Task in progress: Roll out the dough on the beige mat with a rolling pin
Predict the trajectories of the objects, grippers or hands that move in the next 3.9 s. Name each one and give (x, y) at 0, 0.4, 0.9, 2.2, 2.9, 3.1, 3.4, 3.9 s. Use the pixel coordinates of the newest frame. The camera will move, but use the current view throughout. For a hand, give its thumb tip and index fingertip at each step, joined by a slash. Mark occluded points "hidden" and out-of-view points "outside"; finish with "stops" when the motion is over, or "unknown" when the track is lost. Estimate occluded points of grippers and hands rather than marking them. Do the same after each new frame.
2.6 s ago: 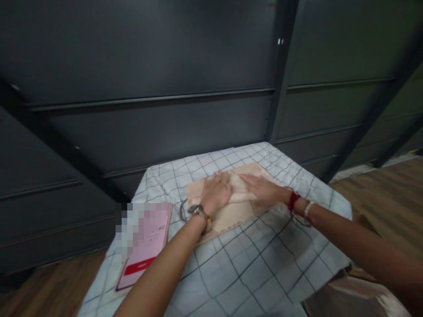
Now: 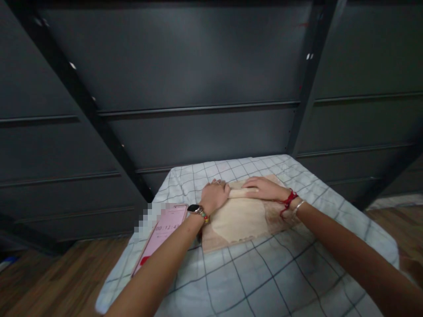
left hand: (228, 185)/(225, 188) (228, 193)/(225, 195) (228, 192)/(223, 195) (234, 199)/(229, 197) stops
right hand: (244, 194)/(240, 190) (247, 199)/(243, 196) (244, 198)/(242, 194) (244, 202)/(245, 200) stops

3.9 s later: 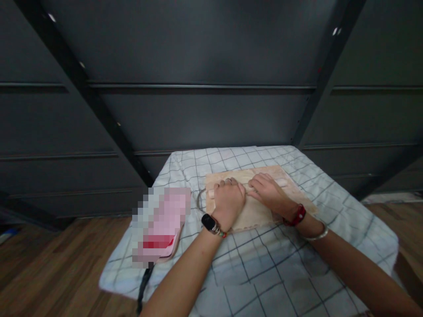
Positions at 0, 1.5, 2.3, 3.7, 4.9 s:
left hand: (239, 185)/(234, 185) (239, 185)/(234, 186) (238, 183)/(235, 175) (242, 183)/(245, 176) (243, 184)/(240, 172)
right hand: (248, 193)/(251, 191) (250, 191)/(252, 194) (258, 183)/(254, 186) (258, 186)/(250, 179) (261, 178)/(253, 175)

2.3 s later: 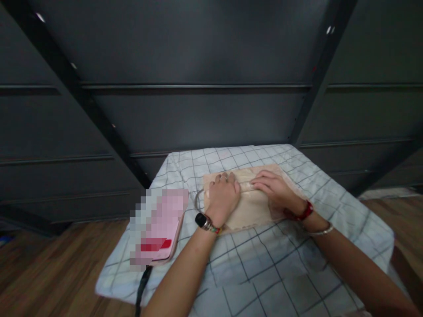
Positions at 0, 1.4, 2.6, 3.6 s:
wooden rolling pin: (245, 187) (246, 196) (247, 185) (244, 181)
left hand: (236, 183)/(233, 175) (240, 182)/(243, 175) (241, 183)/(238, 172) (238, 170)/(236, 165)
right hand: (256, 183)/(251, 186) (256, 186)/(248, 179) (258, 177)/(251, 175) (251, 173)/(251, 165)

